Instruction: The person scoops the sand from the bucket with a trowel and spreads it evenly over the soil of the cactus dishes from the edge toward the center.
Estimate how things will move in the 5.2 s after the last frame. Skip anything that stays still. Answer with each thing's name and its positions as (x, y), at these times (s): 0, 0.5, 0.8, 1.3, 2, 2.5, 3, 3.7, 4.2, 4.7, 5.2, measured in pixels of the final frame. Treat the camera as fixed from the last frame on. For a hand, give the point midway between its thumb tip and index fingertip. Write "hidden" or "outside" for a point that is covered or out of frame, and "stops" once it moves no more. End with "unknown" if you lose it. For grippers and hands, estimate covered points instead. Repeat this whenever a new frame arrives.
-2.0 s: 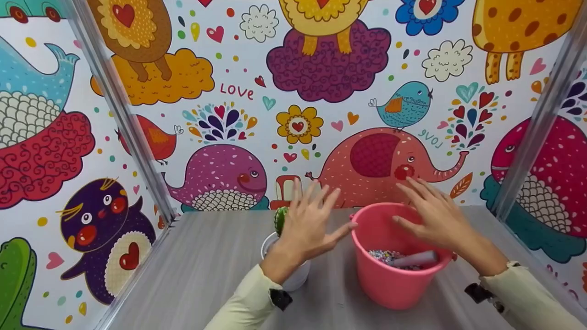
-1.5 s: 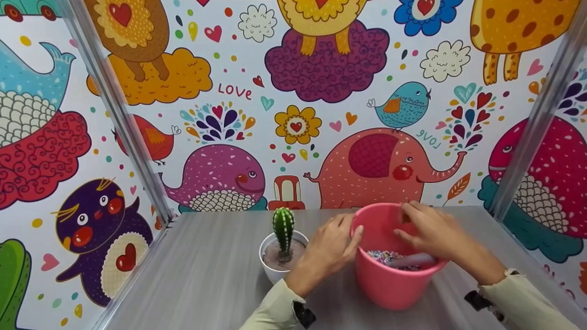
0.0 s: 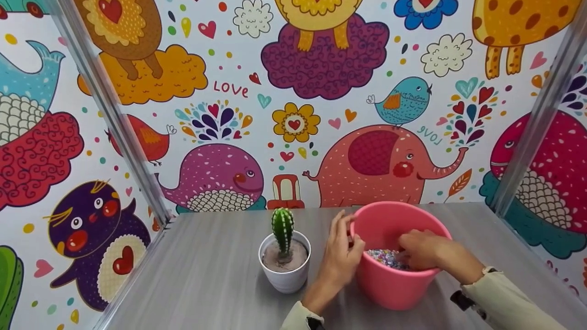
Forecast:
light blue plastic trowel: (401, 256) (399, 254) (398, 253) (397, 253) (396, 253) (396, 252) (396, 250) (399, 244) (402, 240) (405, 237) (405, 235)
right hand: (400, 266) (398, 265) (399, 264) (402, 263) (402, 262) (404, 261) (403, 258) (405, 253) (410, 248) (413, 245) (415, 243)

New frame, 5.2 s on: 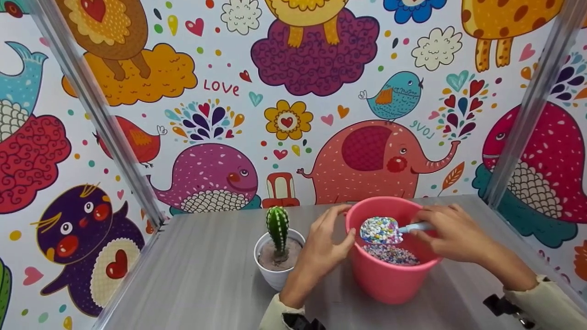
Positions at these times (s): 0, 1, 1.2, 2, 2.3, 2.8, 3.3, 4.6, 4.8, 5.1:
light blue plastic trowel: (400, 230) (387, 221) (380, 221) (359, 225) (351, 225) (337, 228) (328, 232) (323, 233) stops
left hand: (353, 222) (265, 215) (263, 225) (277, 245) (276, 245) (277, 246) (278, 250) stops
right hand: (410, 238) (398, 229) (392, 229) (369, 232) (362, 233) (346, 233) (339, 238) (334, 237) stops

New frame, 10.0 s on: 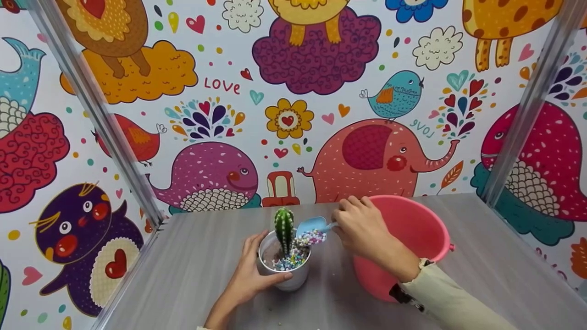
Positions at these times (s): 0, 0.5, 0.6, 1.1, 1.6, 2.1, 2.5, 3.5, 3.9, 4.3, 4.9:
light blue plastic trowel: (327, 227) (326, 226) (326, 226) (325, 224) (324, 225) (323, 223) (322, 221) (321, 222) (319, 222) stops

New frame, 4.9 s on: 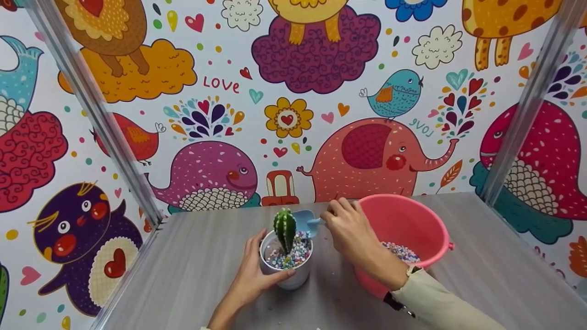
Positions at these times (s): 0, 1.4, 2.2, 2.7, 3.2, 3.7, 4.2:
light blue plastic trowel: (315, 222) (327, 215) (356, 217) (389, 216) (398, 222) (400, 228) (405, 233)
left hand: (279, 251) (278, 251) (262, 217) (290, 220) (339, 235) (361, 242) (361, 242)
right hand: (324, 225) (338, 219) (370, 227) (402, 227) (412, 230) (411, 234) (408, 237)

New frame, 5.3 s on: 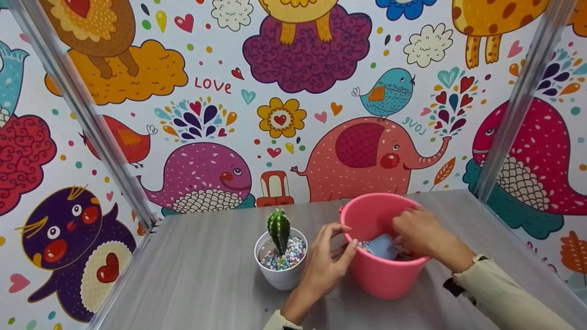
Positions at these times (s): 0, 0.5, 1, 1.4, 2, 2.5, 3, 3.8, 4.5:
light blue plastic trowel: (393, 243) (390, 246) (390, 247) (385, 245) (383, 234) (388, 227) (389, 226) (383, 221) (361, 222)
left hand: (353, 239) (354, 239) (354, 240) (354, 240) (353, 239) (353, 240) (354, 241) (337, 228) (273, 214)
right hand: (395, 246) (391, 252) (392, 257) (388, 253) (390, 240) (398, 235) (400, 234) (395, 228) (373, 232)

